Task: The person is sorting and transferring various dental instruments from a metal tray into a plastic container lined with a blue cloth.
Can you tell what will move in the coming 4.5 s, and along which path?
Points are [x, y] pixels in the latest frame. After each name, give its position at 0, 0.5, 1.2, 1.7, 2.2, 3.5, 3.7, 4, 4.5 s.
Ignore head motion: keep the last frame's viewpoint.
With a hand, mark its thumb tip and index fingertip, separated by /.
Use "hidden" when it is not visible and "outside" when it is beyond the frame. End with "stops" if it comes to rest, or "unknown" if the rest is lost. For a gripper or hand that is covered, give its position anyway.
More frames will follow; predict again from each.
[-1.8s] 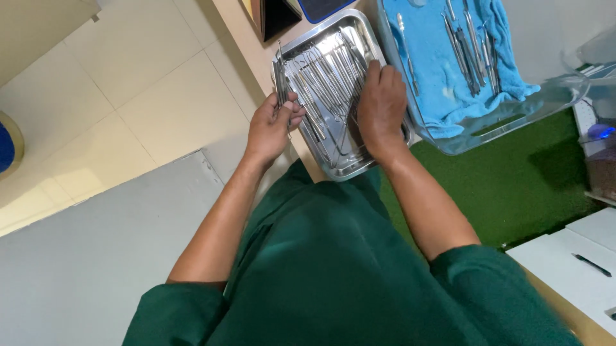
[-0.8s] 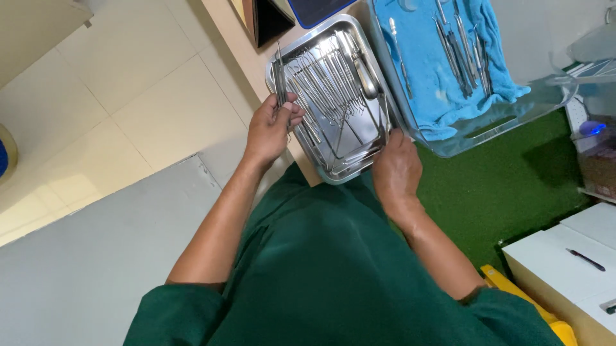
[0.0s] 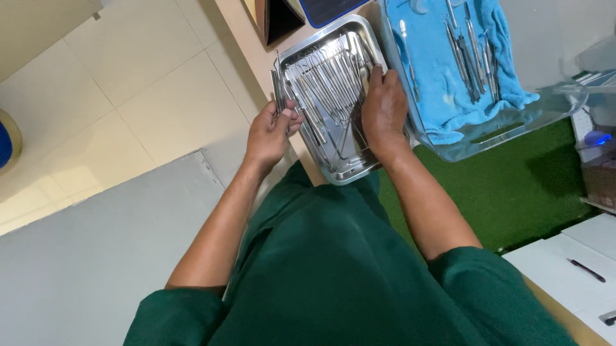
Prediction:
small bunch of thin dental probes: [280, 93] [284, 92] [286, 93] [310, 105] [361, 119] [301, 137] [305, 135] [312, 127] [313, 119]
thick-handled dental elevator: [365, 77] [363, 80] [369, 88] [373, 93] stops
thin steel dental probe: hidden hidden hidden hidden [374, 113] [346, 87] hidden hidden hidden
left hand: [287, 110]/[294, 105] [292, 110]/[298, 106] [293, 112]/[300, 107] [318, 121]/[324, 111] [368, 136]/[374, 128] [308, 141]/[306, 132] [315, 135]/[312, 128] [323, 128]/[321, 120] [323, 123]/[321, 115]
right hand: [379, 89]/[378, 68] [369, 104]/[371, 77] [357, 91]/[349, 76] [342, 110]/[342, 100] [374, 113]/[374, 111] [340, 81]/[344, 72] [350, 112]/[347, 104] [366, 137]/[358, 134] [383, 158]/[381, 156]

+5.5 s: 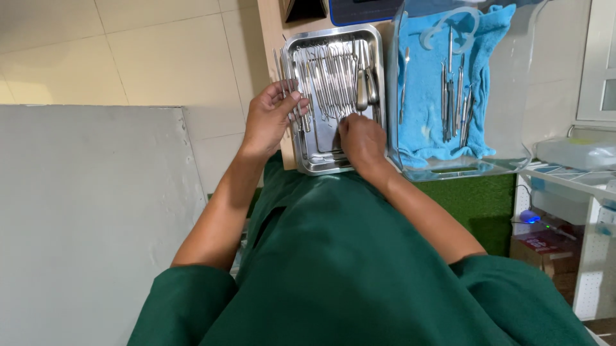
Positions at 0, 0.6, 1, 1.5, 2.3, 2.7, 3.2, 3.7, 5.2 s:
small bunch of thin dental probes: [288, 90] [288, 90] [290, 93] [290, 92] [328, 101] [327, 106] [323, 115] [310, 128] [310, 87]
left hand: [296, 94]/[297, 85] [297, 95]/[298, 86] [300, 99]/[300, 90] [298, 97]/[298, 90] [335, 113]/[338, 101] [334, 104]/[335, 97] [328, 113]/[330, 108] [314, 107]/[332, 129] [317, 79]/[311, 77]
right hand: [339, 125]/[344, 126] [337, 127]/[344, 125] [333, 124]/[334, 113] [322, 122]/[336, 92] [339, 92]/[335, 91] [346, 81]/[341, 81] [347, 94]/[344, 85] [337, 132]/[331, 122] [325, 89]/[327, 92]

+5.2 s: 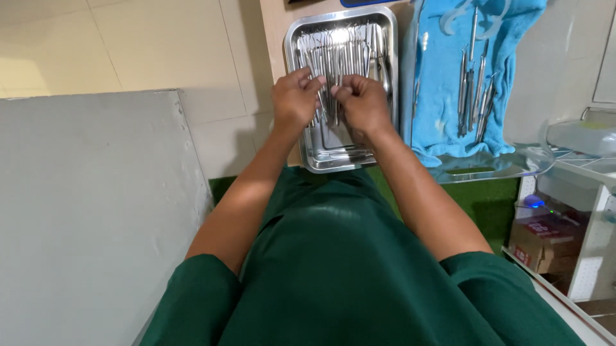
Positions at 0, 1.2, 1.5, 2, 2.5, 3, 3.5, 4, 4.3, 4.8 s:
bundle of steel dental spatulas and handles: [474, 98] [474, 98] [474, 98] [474, 98] [474, 98] [474, 98] [474, 98] [474, 98] [474, 98] [476, 81]
left hand: [324, 80]/[317, 76] [314, 85]/[298, 72] [312, 83]/[299, 71] [315, 87]/[311, 62] [315, 92]/[312, 61] [325, 90]/[322, 60] [337, 124]/[337, 67] [343, 133]/[338, 89] [369, 155]/[369, 122] [449, 150]/[448, 123]
right hand: [332, 91]/[335, 94] [327, 79]/[332, 77] [323, 78]/[326, 72] [323, 73]/[328, 56] [331, 85]/[324, 69] [334, 69]/[335, 52] [531, 103]/[527, 93] [578, 143]/[571, 137] [539, 142]/[530, 138] [467, 96]/[494, 83]

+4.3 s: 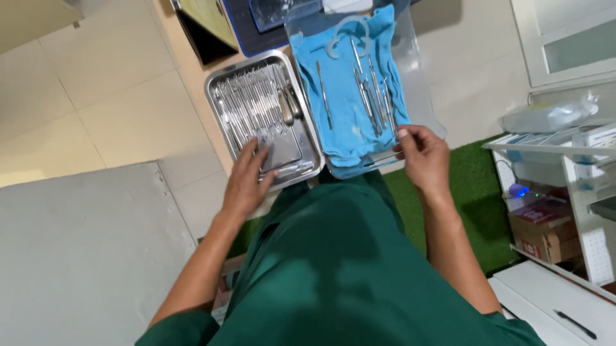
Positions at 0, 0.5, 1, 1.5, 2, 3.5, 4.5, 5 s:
bundle of steel dental spatulas and handles: [374, 101] [370, 94] [378, 96] [373, 88] [360, 86] [347, 83] [384, 74] [385, 84]
left hand: [275, 173]/[266, 146] [321, 153]/[313, 130] [372, 145]/[367, 123] [378, 138]/[376, 124] [360, 119]/[347, 111] [339, 96]/[342, 85] [392, 85]/[389, 49] [393, 90]/[394, 73]
right hand: [404, 130]/[400, 128] [363, 108]/[382, 92] [380, 102]/[388, 91] [382, 97]/[386, 89] [368, 98]/[372, 90] [341, 75]/[331, 67] [389, 58]/[373, 59] [395, 66]/[376, 69]

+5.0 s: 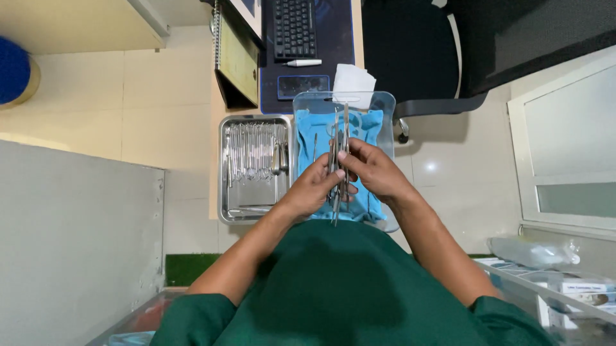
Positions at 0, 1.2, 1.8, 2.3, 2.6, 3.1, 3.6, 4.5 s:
bundle of steel dental spatulas and handles: [340, 165] [345, 176] [351, 174] [345, 182] [336, 182] [341, 184] stops
slim steel dental instrument: hidden [333, 167] [300, 179] [245, 173] [235, 158] [233, 152] stops
left hand: [343, 172]/[349, 159] [335, 183]/[345, 181] [305, 180]/[316, 176] [247, 177]/[250, 169] [236, 164]/[236, 159] [238, 159]/[238, 152] stops
right hand: [341, 153]/[331, 151] [343, 163]/[335, 168] [352, 159]/[345, 166] [343, 175]/[337, 179] [333, 175]/[329, 179] [338, 178]/[333, 182] stops

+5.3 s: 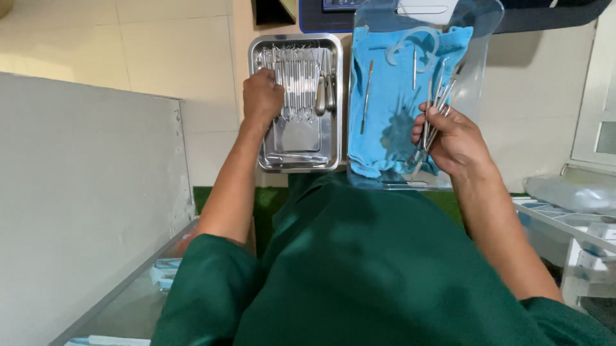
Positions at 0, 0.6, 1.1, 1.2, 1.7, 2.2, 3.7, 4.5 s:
bundle of steel dental spatulas and handles: [433, 123] [423, 130] [407, 134] [409, 131] [405, 118] [413, 119] [426, 119] [427, 109]
slim steel dental instrument: hidden hidden hidden hidden [396, 110] [385, 97] [292, 74] hidden
left hand: [276, 87]/[274, 77] [276, 84]/[274, 75] [279, 85]/[276, 79] [279, 85]/[275, 79] [377, 96]/[376, 89] [385, 93]/[389, 87] [299, 75]/[297, 73] [393, 136]/[398, 110]
right hand: [432, 108]/[423, 109] [421, 123]/[416, 118] [402, 134]/[397, 129] [404, 130]/[399, 124] [399, 117]/[389, 106] [407, 114]/[398, 102] [418, 119]/[411, 105] [416, 109]/[414, 98]

